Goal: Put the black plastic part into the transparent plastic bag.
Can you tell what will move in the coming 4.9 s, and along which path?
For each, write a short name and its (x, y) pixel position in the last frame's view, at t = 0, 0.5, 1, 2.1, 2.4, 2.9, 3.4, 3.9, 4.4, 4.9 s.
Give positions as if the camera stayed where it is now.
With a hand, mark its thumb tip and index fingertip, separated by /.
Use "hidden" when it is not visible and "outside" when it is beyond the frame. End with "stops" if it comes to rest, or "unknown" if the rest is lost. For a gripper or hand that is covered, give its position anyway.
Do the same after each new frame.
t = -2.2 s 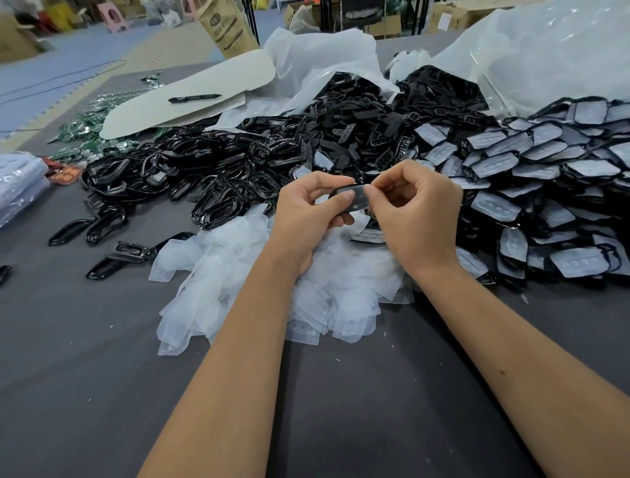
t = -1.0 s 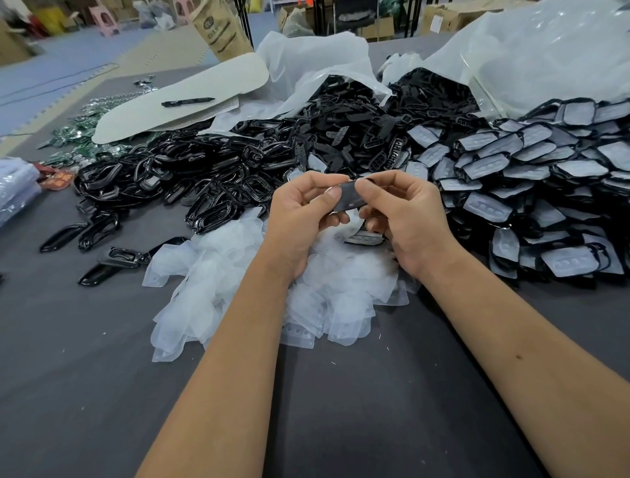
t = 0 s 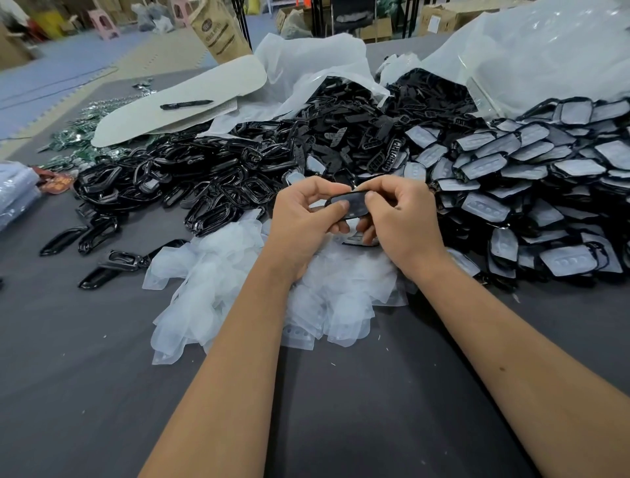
black plastic key shell with translucent cover: (348, 205) (345, 204) (340, 199) (336, 175) (337, 176) (345, 187) (436, 150) (532, 145) (536, 140) (536, 140)
left hand: (341, 207)/(345, 195) (340, 205)/(344, 195) (336, 202)/(340, 189) (327, 181)/(334, 185) (328, 181)/(333, 189) (336, 187)/(339, 194) (421, 170)/(418, 142) (512, 143)/(504, 157) (350, 174)/(359, 166) (290, 195)/(285, 173)
right hand: (372, 194)/(356, 196) (358, 197)/(350, 193) (357, 189)/(350, 185) (350, 202)/(350, 182) (347, 201)/(357, 167) (358, 196)/(358, 173) (459, 158)/(440, 139) (566, 145)/(525, 138) (406, 162)/(379, 157) (389, 154)/(371, 154)

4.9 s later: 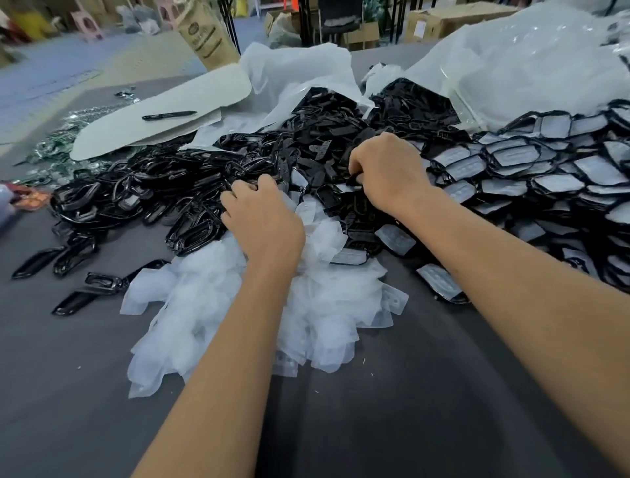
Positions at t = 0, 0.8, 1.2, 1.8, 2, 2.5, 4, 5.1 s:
glossy black plastic frame: hidden (273, 204) (300, 215) (316, 214) (318, 211) (322, 218) (312, 208) (289, 203)
small black plastic insert: hidden (338, 202) (343, 201) (337, 208) (334, 209) (328, 218) (317, 207) (293, 202)
left hand: (274, 212)/(269, 189) (282, 215)/(288, 210) (308, 208)/(309, 196) (288, 222)/(301, 211) (288, 225)/(304, 210) (309, 221)/(321, 211) (301, 213)/(294, 208) (286, 208)/(279, 205)
right hand: (373, 168)/(356, 168) (341, 217)/(341, 190) (347, 217)/(337, 189) (346, 208)/(350, 202) (348, 208)/(346, 203) (343, 217)/(344, 214) (319, 219)/(339, 198) (313, 222)/(316, 230)

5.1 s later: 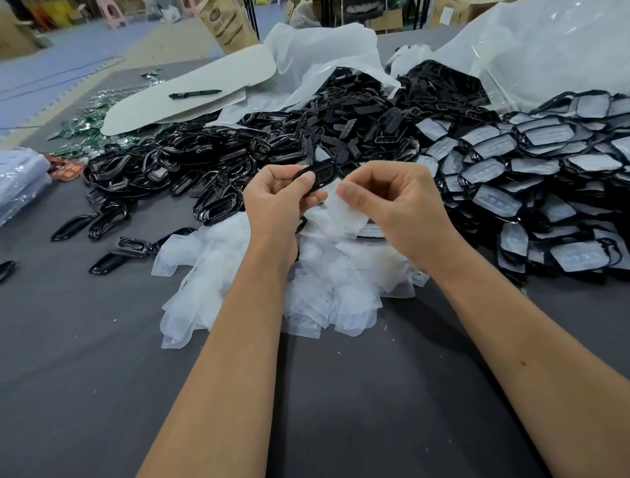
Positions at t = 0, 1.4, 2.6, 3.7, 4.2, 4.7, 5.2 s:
glossy black plastic frame: (315, 175) (319, 178) (317, 172) (345, 191) stops
small translucent plastic bag: hidden hidden (355, 175) (349, 190) stops
left hand: (312, 180)/(306, 177) (314, 180)/(310, 176) (311, 180)/(308, 166) (345, 193)/(342, 182) (346, 192)/(344, 187) (341, 190)/(341, 184) (347, 195)/(344, 187)
right hand: (340, 190)/(342, 199) (329, 219)/(345, 215) (368, 173)/(373, 174) (362, 179)/(368, 185) (364, 178)/(369, 185) (364, 177)/(375, 184) (362, 181)/(377, 180)

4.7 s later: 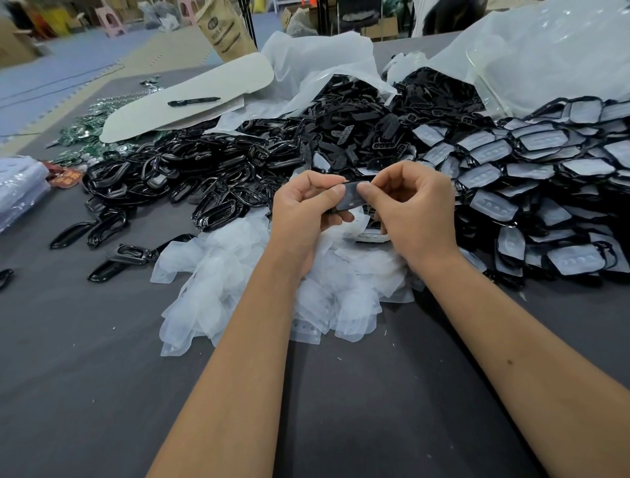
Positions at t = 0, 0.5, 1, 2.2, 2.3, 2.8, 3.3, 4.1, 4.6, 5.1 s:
glossy black plastic frame: (345, 196) (346, 197) (353, 194) (351, 197) (350, 195) (345, 167) (343, 170) (349, 176) (352, 186) (354, 182)
left hand: (339, 195)/(340, 190) (345, 200)/(342, 192) (345, 196)/(348, 186) (346, 202)/(347, 188) (346, 201)/(345, 187) (334, 179)/(342, 174) (335, 180)/(341, 178) (338, 185)/(346, 181) (343, 191)/(349, 178) (343, 187)/(353, 176)
right hand: (362, 183)/(373, 189) (360, 186)/(375, 186) (357, 192)/(365, 188) (369, 186)/(361, 192) (367, 185)/(361, 185) (358, 185)/(357, 183) (363, 190)/(358, 172) (360, 195)/(364, 175) (366, 193)/(365, 173) (368, 194)/(363, 171)

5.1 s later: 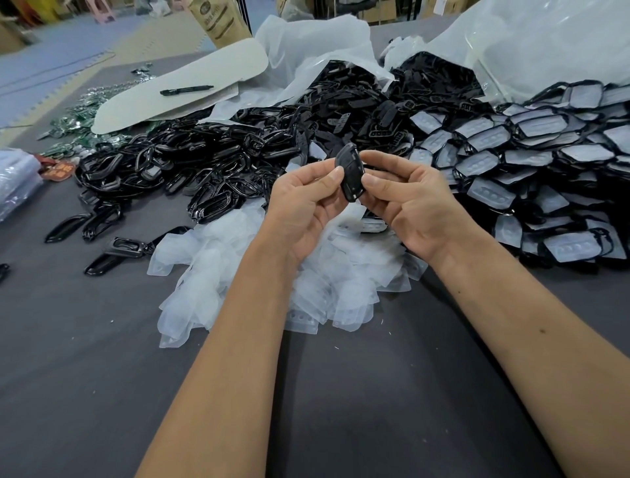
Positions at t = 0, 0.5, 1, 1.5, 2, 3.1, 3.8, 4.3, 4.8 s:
glossy black plastic frame: (350, 172) (369, 171) (502, 136) (507, 132) stops
glossy black plastic frame: hidden hidden hidden hidden hidden (311, 185) (313, 176) (335, 181) (344, 187)
small black plastic insert: hidden hidden hidden hidden hidden (351, 176) (369, 165) (375, 164) (350, 186)
left hand: (340, 176)/(350, 165) (358, 182)/(358, 162) (457, 157)/(484, 125) (390, 173)/(398, 162) (279, 191)/(281, 179) (300, 165)/(305, 171) (319, 165)/(322, 170) (313, 189)/(331, 172) (330, 186)/(337, 183)
right hand: (365, 183)/(360, 160) (385, 182)/(383, 151) (549, 136)/(519, 128) (435, 138)/(409, 136) (337, 161)/(319, 147) (361, 168)/(369, 160) (378, 172)/(384, 168) (377, 168)/(364, 151) (363, 183)/(365, 180)

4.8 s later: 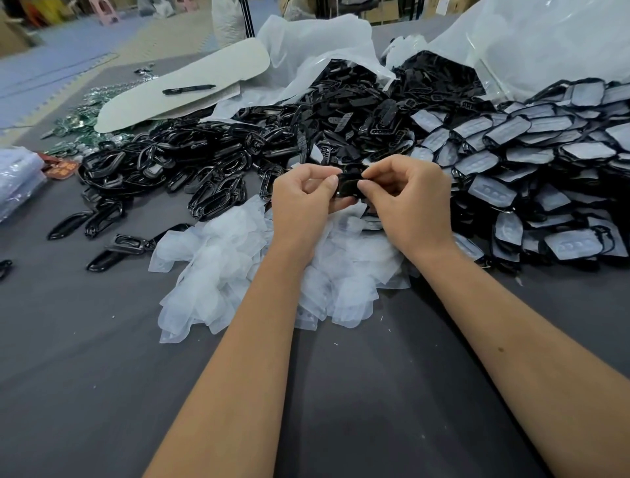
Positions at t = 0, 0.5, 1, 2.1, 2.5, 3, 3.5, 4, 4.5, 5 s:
glossy black plastic frame: (345, 184) (347, 183) (348, 179) (301, 162) (300, 163) (329, 171) (330, 171) (334, 175) (338, 175) (340, 179)
small black plastic insert: (350, 183) (351, 183) (352, 179) (304, 161) (304, 162) (333, 171) (334, 170) (338, 174) (342, 174) (343, 177)
small translucent plastic bag: hidden hidden hidden hidden hidden (358, 182) (375, 159) (369, 149) (362, 148) (363, 166)
left hand: (330, 184)/(337, 181) (345, 186)/(338, 182) (346, 186)/(336, 180) (299, 170)/(286, 168) (299, 171)/(285, 169) (322, 181)/(318, 168) (327, 183)/(321, 167) (324, 184)/(321, 170) (328, 183)/(328, 166) (322, 183)/(341, 170)
right hand: (363, 181)/(365, 178) (360, 179)/(372, 174) (362, 177)/(366, 178) (321, 231)/(317, 214) (332, 192)/(326, 186) (353, 181)/(353, 162) (366, 163)/(357, 155) (381, 145)/(374, 154) (376, 146)/(367, 150) (374, 165)/(373, 160)

